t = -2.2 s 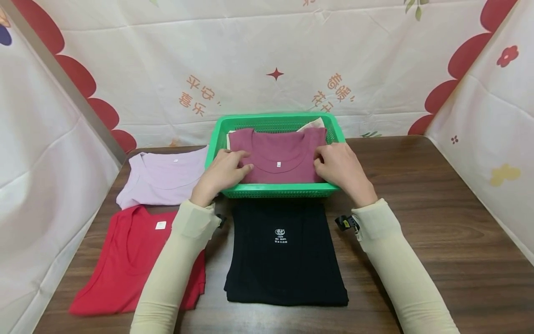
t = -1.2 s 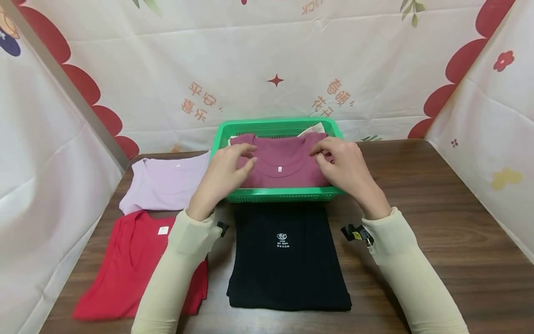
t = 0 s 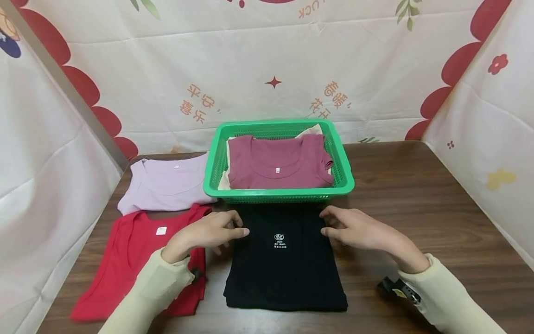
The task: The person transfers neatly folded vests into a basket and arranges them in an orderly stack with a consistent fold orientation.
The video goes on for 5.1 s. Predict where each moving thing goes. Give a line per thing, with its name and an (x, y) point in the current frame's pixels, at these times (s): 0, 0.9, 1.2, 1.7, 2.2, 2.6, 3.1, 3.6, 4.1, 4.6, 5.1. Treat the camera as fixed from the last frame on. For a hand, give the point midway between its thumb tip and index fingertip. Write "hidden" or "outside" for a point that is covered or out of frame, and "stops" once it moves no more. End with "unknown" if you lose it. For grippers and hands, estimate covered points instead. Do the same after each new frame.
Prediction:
black folded vest: (283, 256) (283, 256) (283, 257) (285, 255) (286, 255) (287, 257) (294, 264) (296, 246) (291, 217) (291, 198) (283, 171)
left hand: (253, 232) (263, 226) (268, 234) (269, 236) (266, 237) (266, 236) (271, 241) (269, 227) (263, 208) (260, 193) (256, 168)
right hand: (328, 225) (319, 228) (318, 231) (315, 238) (317, 237) (320, 237) (326, 236) (334, 223) (332, 204) (333, 186) (326, 161)

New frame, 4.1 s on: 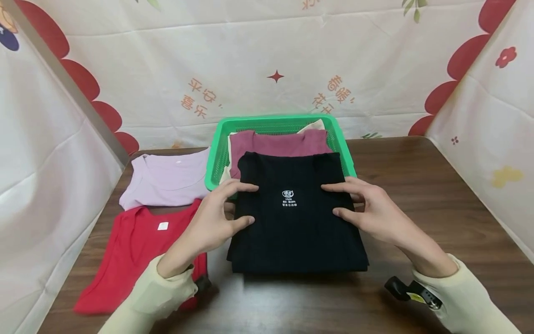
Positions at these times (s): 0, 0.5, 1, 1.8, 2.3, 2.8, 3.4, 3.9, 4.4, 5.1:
black folded vest: (295, 213) (294, 194) (286, 167) (282, 141) (280, 141) (280, 146) (280, 149) stops
left hand: (265, 205) (263, 189) (259, 165) (256, 141) (257, 140) (256, 145) (257, 148) (257, 150) (258, 151) (259, 154)
right hand: (335, 201) (336, 183) (329, 157) (324, 132) (320, 134) (320, 138) (319, 140) stops

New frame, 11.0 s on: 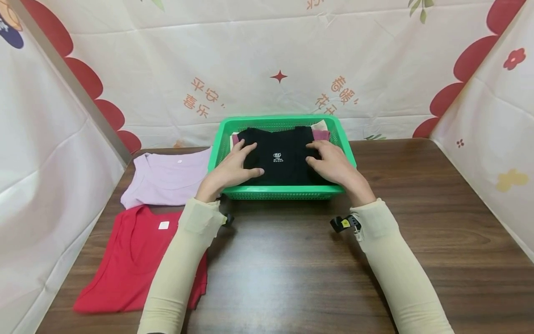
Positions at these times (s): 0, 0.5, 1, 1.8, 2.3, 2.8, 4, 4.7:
left hand: (268, 156) (272, 162) (273, 157) (273, 152) (262, 164) (219, 187) (134, 223) (142, 227)
right hand: (315, 151) (312, 158) (312, 152) (283, 165) (253, 201) (233, 228) (201, 237) (189, 246)

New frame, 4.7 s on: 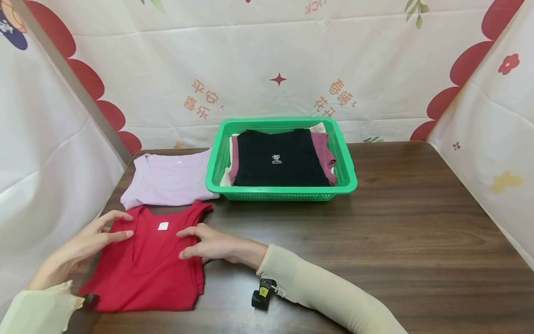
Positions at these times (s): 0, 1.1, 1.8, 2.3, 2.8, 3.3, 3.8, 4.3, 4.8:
red folded vest: (150, 262) (151, 250) (167, 223) (207, 205) (254, 179) (276, 163) (285, 155) stops
left hand: (141, 226) (140, 224) (151, 203) (182, 185) (220, 162) (241, 147) (254, 138) stops
right hand: (187, 246) (190, 235) (214, 211) (252, 191) (292, 165) (314, 149) (325, 140) stops

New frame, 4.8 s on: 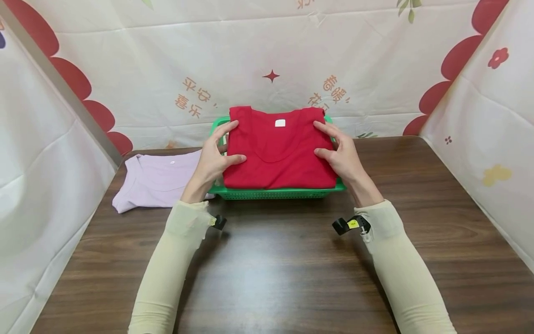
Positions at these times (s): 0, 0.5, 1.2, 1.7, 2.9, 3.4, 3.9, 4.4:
left hand: (252, 137) (250, 139) (251, 145) (251, 145) (252, 150) stops
right hand: (323, 134) (320, 136) (318, 141) (317, 142) (316, 148) (314, 152) stops

